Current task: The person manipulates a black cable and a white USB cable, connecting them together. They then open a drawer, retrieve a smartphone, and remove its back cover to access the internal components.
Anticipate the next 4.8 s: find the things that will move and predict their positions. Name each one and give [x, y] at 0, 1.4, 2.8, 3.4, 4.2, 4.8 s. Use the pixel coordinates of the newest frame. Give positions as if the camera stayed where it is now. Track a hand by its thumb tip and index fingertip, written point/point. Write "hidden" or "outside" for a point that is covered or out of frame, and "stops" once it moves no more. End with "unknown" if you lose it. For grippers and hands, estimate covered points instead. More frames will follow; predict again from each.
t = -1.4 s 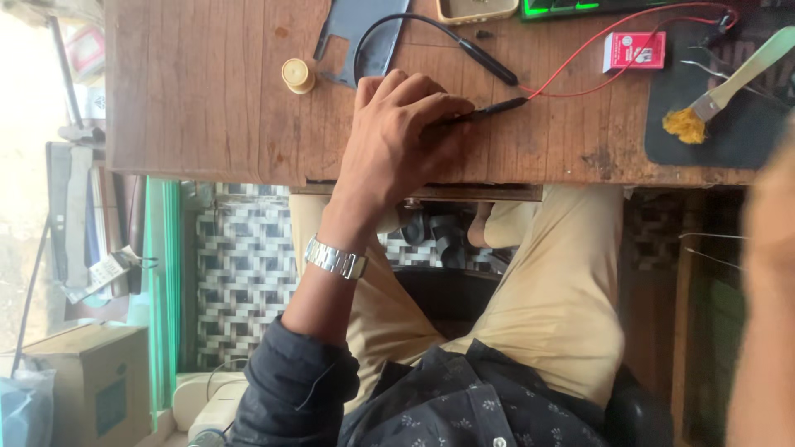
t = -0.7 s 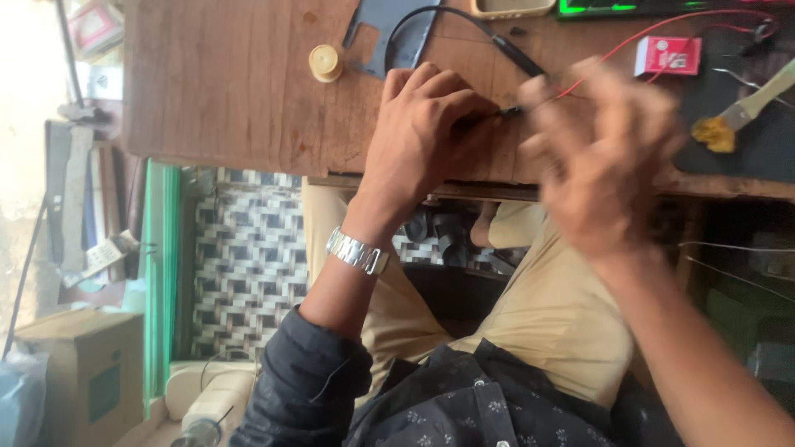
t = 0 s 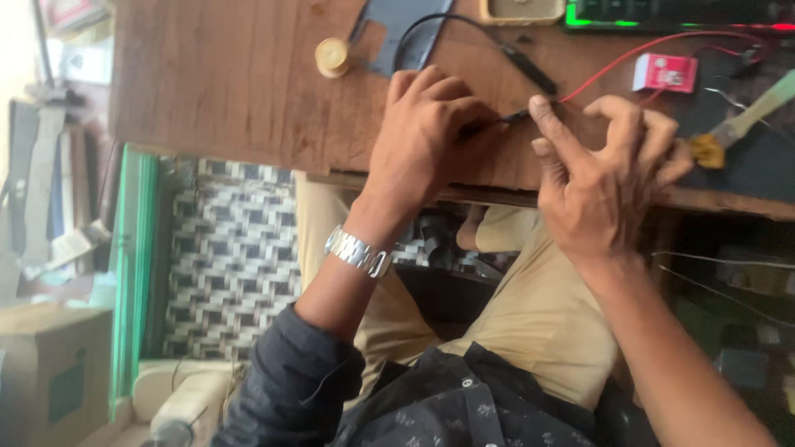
black neckband earphones with red wires: [515, 117] [532, 131] [537, 135] [521, 142] [533, 143] [540, 141]
left hand: [503, 132]/[491, 120] [500, 136]/[497, 122] [514, 144]/[496, 134] [507, 151]/[498, 132] [508, 153]/[503, 138] [501, 146]/[510, 127]
right hand: [524, 146]/[523, 116] [553, 135]/[562, 123] [548, 135]/[551, 121] [545, 134]/[548, 125] [553, 150]/[565, 134] outside

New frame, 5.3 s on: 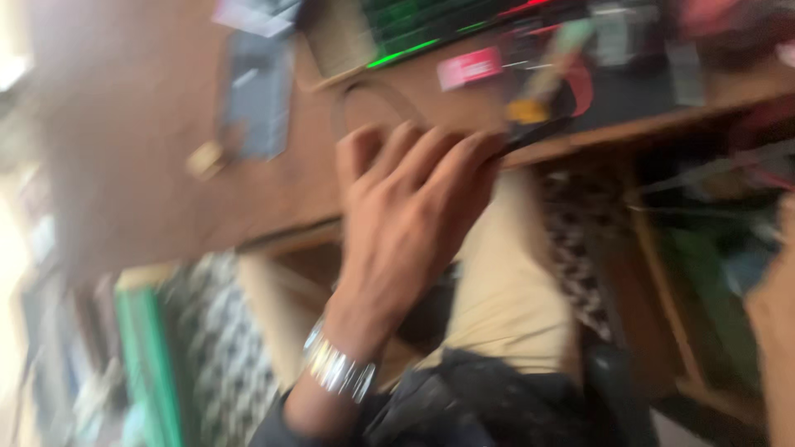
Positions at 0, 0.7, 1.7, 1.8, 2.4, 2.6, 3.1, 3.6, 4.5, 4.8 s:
black neckband earphones with red wires: [528, 137] [691, 234] [738, 230] [732, 225] [713, 221] [707, 219] [625, 178] [531, 110] [519, 123] [524, 120]
white USB cable: [720, 168] [720, 168] outside outside outside outside outside outside [668, 137] [668, 142]
left hand: [495, 164]/[489, 145] [619, 241]/[640, 203] [707, 241]/[704, 209] [698, 236]/[696, 207] [672, 235]/[677, 204] [660, 233]/[667, 204] [572, 191]/[592, 168] [494, 134]/[503, 114] [515, 131]/[515, 114] [514, 136]/[516, 118]
right hand: [749, 205]/[765, 187] outside outside outside outside [658, 198]/[626, 218] [603, 255]/[567, 267] [706, 194]/[688, 177] [554, 127]/[562, 116] [546, 135]/[551, 122]

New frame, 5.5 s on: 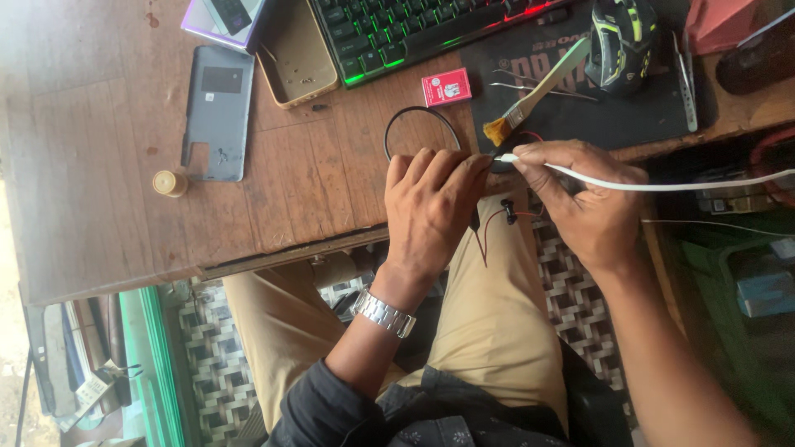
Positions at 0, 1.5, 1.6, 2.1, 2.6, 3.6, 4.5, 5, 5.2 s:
black neckband earphones with red wires: [497, 166] [487, 170] [486, 170] [485, 173] [485, 173] [477, 166] [472, 156] [456, 146] [455, 146]
white USB cable: [652, 187] outside outside outside outside [769, 140] [698, 133] [586, 131] [586, 131]
left hand: [484, 175]/[485, 155] [493, 181]/[487, 162] [493, 181]/[488, 162] [492, 179]/[488, 163] [492, 180]/[488, 164] [490, 169]/[483, 157] [486, 160]/[477, 147] [465, 155]/[461, 136] [464, 154]/[459, 139]
right hand: [523, 163]/[529, 155] [507, 160]/[513, 148] [507, 159]/[512, 147] [505, 162]/[513, 149] [504, 163]/[510, 151] [534, 195]/[540, 187] [532, 201]/[535, 197] [539, 200]/[542, 196] [540, 200]/[543, 200]

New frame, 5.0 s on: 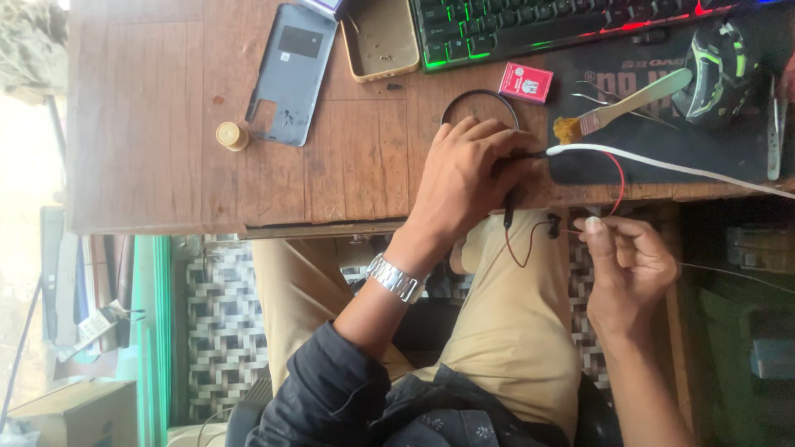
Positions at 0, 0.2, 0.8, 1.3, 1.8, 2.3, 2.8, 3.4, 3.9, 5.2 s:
black neckband earphones with red wires: [527, 155] [525, 156] [521, 156] [512, 159] [518, 154] [551, 126] [553, 128] [557, 128] [542, 131] [543, 133]
white USB cable: [671, 166] [671, 166] [696, 183] outside [685, 169] [706, 121] [709, 123] [729, 138] outside outside
left hand: [534, 166]/[534, 146] [534, 165]/[531, 149] [529, 165]/[524, 147] [519, 168]/[517, 151] [525, 163]/[521, 145] [542, 130]/[541, 113] [538, 130]/[538, 110] [537, 128]/[540, 112] [533, 137]/[531, 114] [536, 140]/[535, 120]
right hand: [593, 226]/[595, 223] [595, 226]/[595, 227] [573, 221]/[578, 216] [558, 235]/[561, 231] [489, 239]/[520, 214] [585, 229]/[580, 217] [553, 242]/[560, 235] [552, 247]/[550, 235] [530, 248]/[528, 240] [524, 252]/[524, 240]

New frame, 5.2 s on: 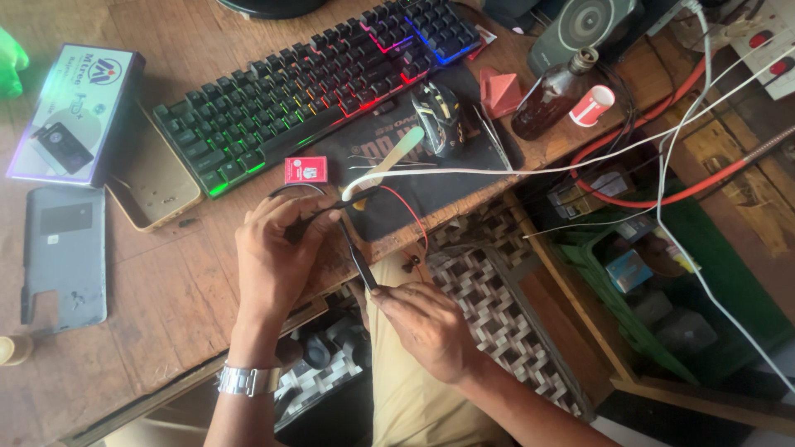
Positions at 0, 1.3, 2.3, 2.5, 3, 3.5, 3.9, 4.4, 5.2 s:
black neckband earphones with red wires: [343, 205] [343, 205] [341, 210] [349, 214] [349, 224] [351, 232] [345, 248] [287, 287] [176, 287]
white USB cable: [559, 169] [554, 172] [486, 184] [479, 201] [446, 181] [481, 189] [547, 230] [513, 259] [378, 373]
left hand: [335, 216]/[326, 200] [336, 216]/[326, 202] [333, 220]/[327, 207] [341, 226]/[335, 210] [356, 233]/[351, 224] [357, 240]/[351, 224] [328, 268]/[321, 250] [263, 294]/[240, 275] [136, 317]/[105, 312]
right hand: [385, 306]/[378, 296] [386, 309]/[378, 295] [392, 300]/[386, 283] [369, 228]/[375, 200] [352, 202]/[359, 198] [461, 199]/[460, 196] [493, 252]/[494, 251] [408, 302]/[427, 218] [344, 181]/[335, 175]

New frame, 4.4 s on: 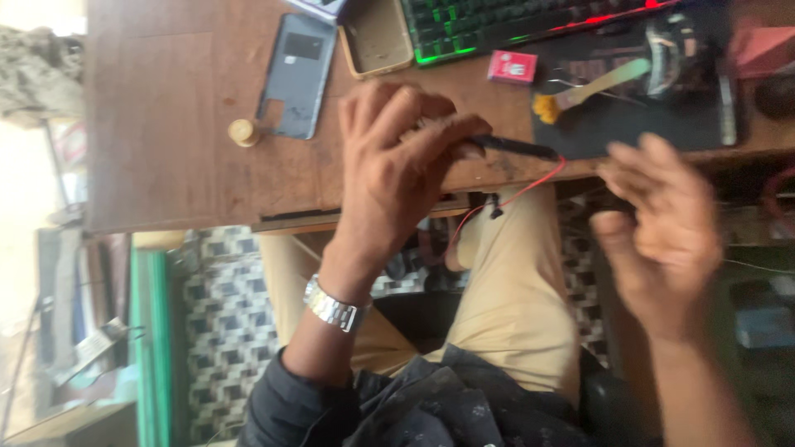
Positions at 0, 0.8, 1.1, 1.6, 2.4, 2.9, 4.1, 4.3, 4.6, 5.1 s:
black neckband earphones with red wires: [509, 145] [383, 129] [389, 126] [349, 121] [362, 132] [331, 131] [396, 153] [387, 162] [382, 165] [390, 164]
white USB cable: [699, 229] [591, 239] stops
left hand: [481, 146]/[479, 118] [359, 135]/[345, 119] [359, 140]/[345, 126] [322, 127]/[314, 118] [338, 142]/[332, 138] [314, 139]/[310, 133] [380, 161]/[357, 134] [375, 164]/[382, 142] [363, 168]/[380, 148] [370, 166]/[390, 152]
right hand: [597, 212]/[656, 138] [559, 85]/[555, 74] [592, 73]/[599, 66] [560, 132]/[581, 121] [582, 102]/[599, 85] [596, 102]/[605, 87] [415, 169]/[418, 154] [405, 178]/[409, 166] stops

